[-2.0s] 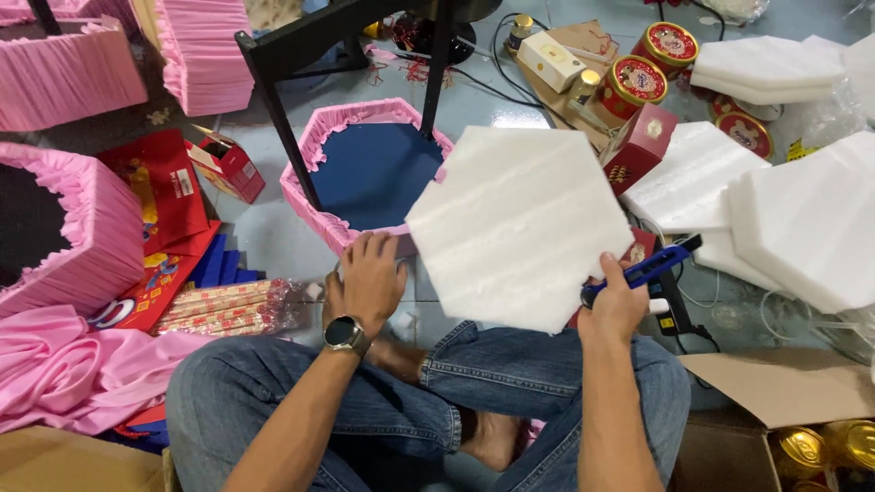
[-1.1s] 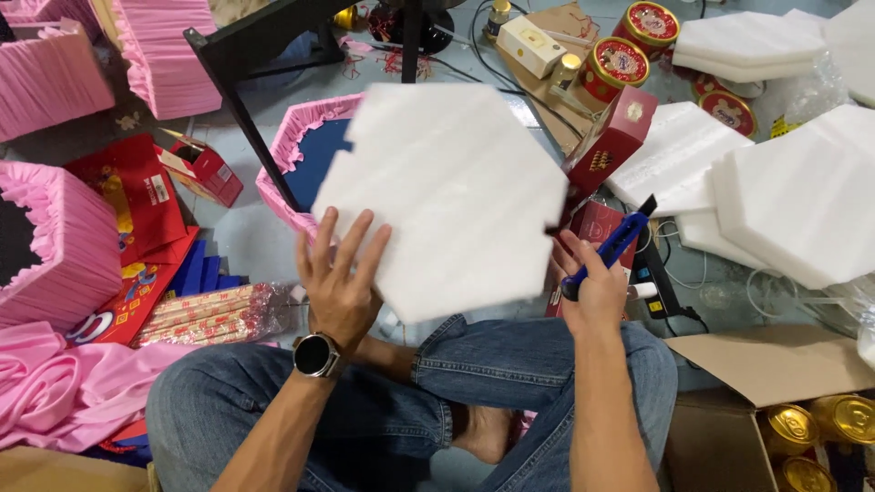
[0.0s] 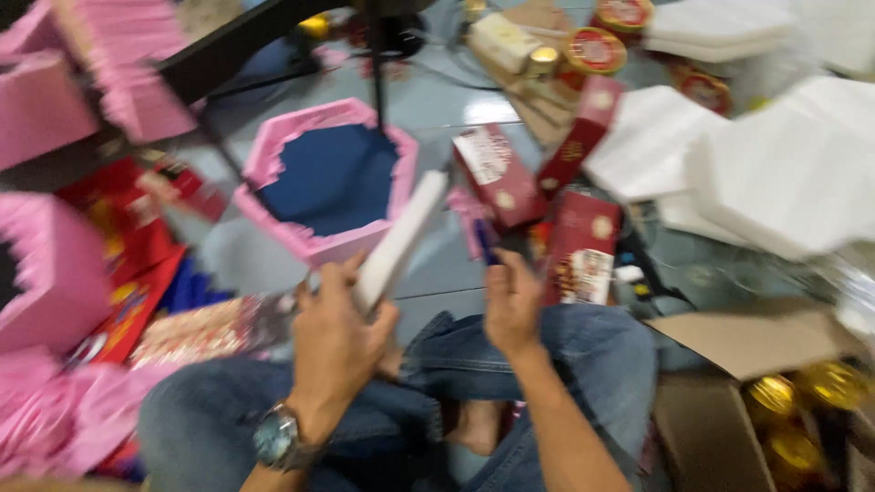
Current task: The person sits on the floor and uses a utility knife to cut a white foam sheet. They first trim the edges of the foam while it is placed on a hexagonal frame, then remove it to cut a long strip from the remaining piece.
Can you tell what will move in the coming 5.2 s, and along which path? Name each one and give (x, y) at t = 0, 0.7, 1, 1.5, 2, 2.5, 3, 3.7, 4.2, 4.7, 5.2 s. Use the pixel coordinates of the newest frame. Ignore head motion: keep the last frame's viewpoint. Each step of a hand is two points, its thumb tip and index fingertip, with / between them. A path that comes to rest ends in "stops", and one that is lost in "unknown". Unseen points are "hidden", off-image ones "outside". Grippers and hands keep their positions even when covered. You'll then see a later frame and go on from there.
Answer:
white hexagonal foam sheet: (401, 243) (398, 245) (395, 261) (404, 268) (397, 262) (399, 263) (394, 281) (394, 279) (395, 278) (396, 279) (370, 259)
blue utility knife: (487, 246) (435, 282) (437, 306) (415, 349) (412, 337) (414, 339) (431, 348) (439, 355) (433, 352) (439, 350) (509, 349)
left hand: (385, 309)/(358, 258) (381, 310)/(359, 260) (382, 318)/(360, 274) (394, 337)/(386, 280) (386, 325)/(382, 266) (381, 346)/(377, 274) (401, 350)/(383, 285) (397, 354)/(385, 285) (399, 351)/(383, 284) (406, 359)/(387, 285) (371, 312)/(353, 267)
right hand: (495, 268)/(485, 253) (447, 305)/(447, 302) (445, 333)/(443, 309) (421, 371)/(432, 346) (416, 357)/(428, 335) (420, 353)/(431, 332) (439, 364)/(453, 341) (449, 369)/(461, 349) (439, 364)/(453, 344) (448, 363)/(464, 343) (488, 381)/(472, 332)

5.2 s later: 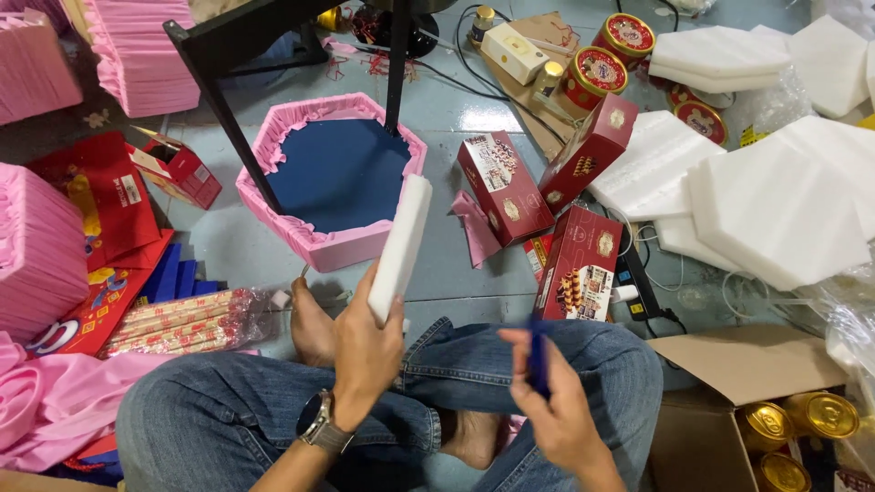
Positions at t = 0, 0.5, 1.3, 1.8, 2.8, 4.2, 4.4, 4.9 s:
white hexagonal foam sheet: (399, 251) (410, 253) (428, 262) (427, 264) (424, 269) (433, 276) stops
blue utility knife: (537, 355) (531, 329) (451, 355) (464, 348) (469, 343) (496, 349) (482, 337) (486, 333)
left hand: (395, 305)/(380, 257) (407, 313)/(385, 263) (434, 320)/(414, 273) (427, 331)/(412, 271) (430, 345)/(414, 274) (447, 353)/(433, 283) (448, 351)/(434, 284) (444, 346)/(430, 280)
right hand: (513, 385)/(501, 334) (521, 353)/(506, 368) (461, 375)/(475, 354) (466, 364)/(484, 346) (476, 356)/(492, 335) (494, 363)/(515, 346) (482, 352)/(503, 335) (484, 348)/(507, 334)

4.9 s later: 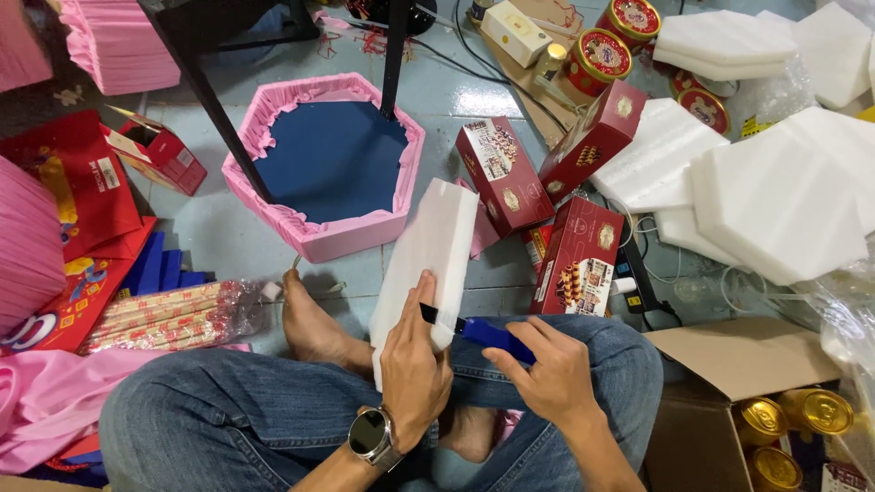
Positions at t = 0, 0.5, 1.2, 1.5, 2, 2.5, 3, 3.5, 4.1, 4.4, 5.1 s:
blue utility knife: (485, 333) (491, 328) (486, 316) (487, 313) (486, 304) (491, 300) (496, 293) (496, 286) (497, 281) (493, 277) (494, 272)
left hand: (441, 347)/(428, 279) (436, 342)/(426, 277) (439, 346)/(428, 294) (435, 344)/(429, 281) (440, 346)/(433, 289) (440, 340)/(436, 281) (443, 340)/(445, 282) (443, 339)/(447, 277) (435, 334)/(436, 271) (441, 337)/(441, 274) (434, 336)/(434, 272)
right hand: (485, 350)/(507, 334) (491, 345)/(510, 328) (489, 332)/(509, 315) (488, 330)/(509, 315) (483, 319)/(506, 303) (488, 316)/(510, 304) (492, 308)/(513, 293) (493, 300)/(511, 288) (492, 296)/(512, 286) (490, 290)/(509, 279) (493, 287)/(512, 275)

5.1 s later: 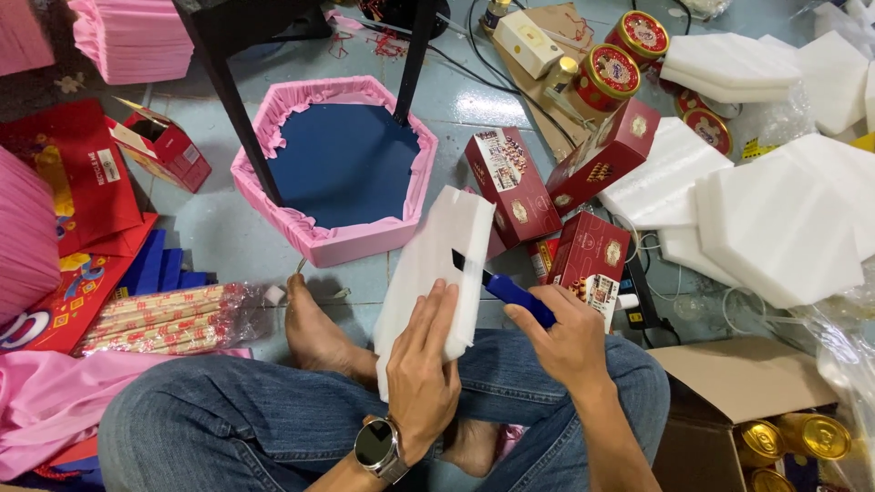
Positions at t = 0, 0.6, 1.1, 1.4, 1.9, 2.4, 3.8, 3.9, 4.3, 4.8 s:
blue utility knife: (509, 291) (509, 290) (512, 290) (511, 279) (517, 287) (517, 280) (515, 268) (511, 264) (525, 272) (521, 266)
left hand: (446, 354)/(451, 290) (440, 354)/(445, 287) (443, 356)/(449, 288) (451, 356)/(456, 297) (450, 358)/(455, 294) (447, 359)/(450, 294) (445, 360)/(448, 308) (444, 362)/(450, 307) (442, 358)/(448, 294) (446, 360)/(453, 297)
right hand: (508, 307)/(526, 295) (510, 306)/(530, 293) (511, 307)/(532, 296) (508, 293)/(527, 283) (517, 302)/(536, 292) (515, 295)/(532, 285) (516, 282)/(532, 274) (512, 280)/(529, 270) (526, 288)/(542, 274) (523, 282)/(540, 272)

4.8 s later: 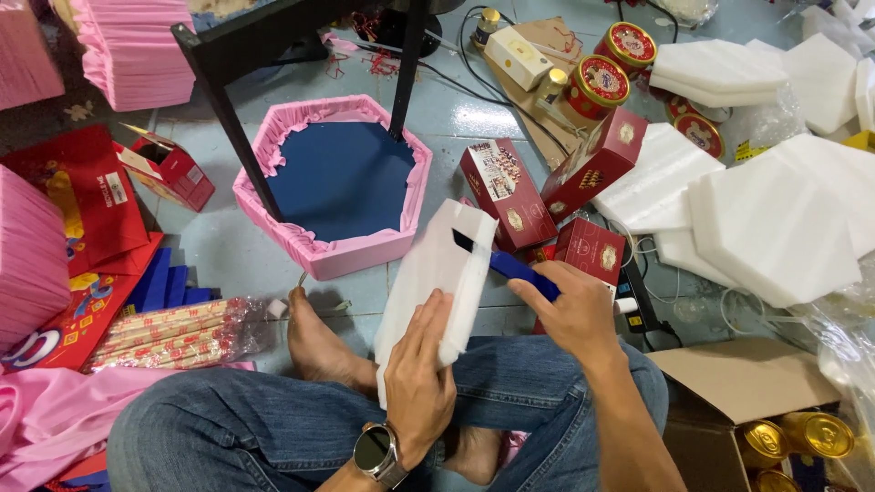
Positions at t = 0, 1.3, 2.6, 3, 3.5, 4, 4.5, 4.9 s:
blue utility knife: (513, 268) (504, 250) (510, 246) (504, 233) (498, 226) (515, 239) (516, 202) (508, 169)
left hand: (441, 361)/(446, 299) (440, 355)/(443, 306) (426, 352)/(429, 302) (422, 350)/(420, 296) (430, 356)/(436, 290) (420, 356)/(421, 288) (423, 364)/(428, 295) (433, 372)/(442, 305)
right hand: (514, 283)/(531, 273) (505, 263)/(522, 256) (511, 262)/(530, 256) (507, 245)/(521, 236) (500, 238)/(518, 228) (516, 255)/(529, 251) (519, 220)/(508, 236) (476, 210)/(480, 208)

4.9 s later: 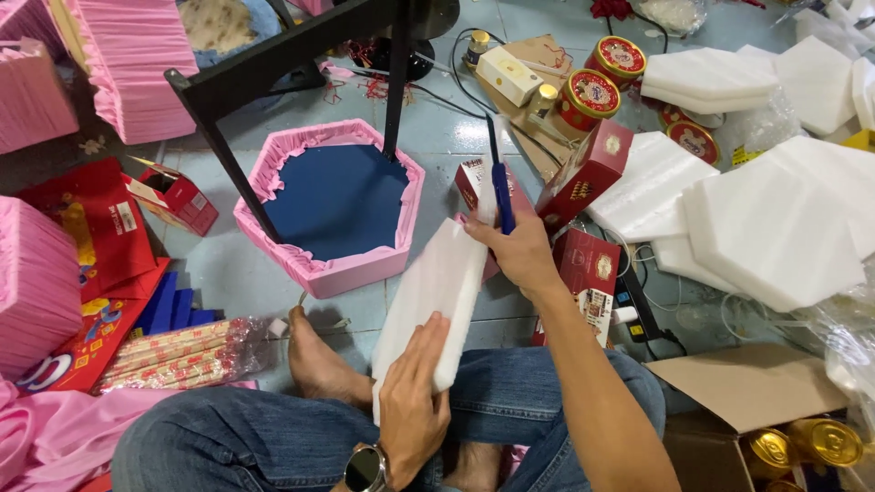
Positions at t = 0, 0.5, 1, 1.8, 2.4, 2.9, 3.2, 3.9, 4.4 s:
white hexagonal foam sheet: (432, 307) (432, 305) (389, 276) (409, 322) (432, 293) (415, 288) (422, 271) stops
blue utility knife: (500, 189) (529, 195) (541, 233) (555, 237) (591, 240) (472, 295) (472, 358) (456, 336) (455, 333)
thin white foam strip: (487, 184) (525, 185) (519, 219) hidden hidden (512, 301) stops
left hand: (437, 388)/(442, 321) (434, 383)/(438, 316) (368, 319)/(342, 291) (398, 285)/(404, 241) (378, 322)/(360, 251) (399, 328)/(375, 283) (403, 343)/(391, 278) (414, 331)/(385, 288) (410, 327)/(388, 289)
right hand: (472, 228)/(476, 227) (492, 225)/(486, 225) (526, 261)/(536, 270) (507, 281)/(515, 245) (542, 262)/(542, 243) (489, 319)/(473, 298) (481, 380)/(487, 351) (466, 358)/(474, 332) (464, 355)/(474, 329)

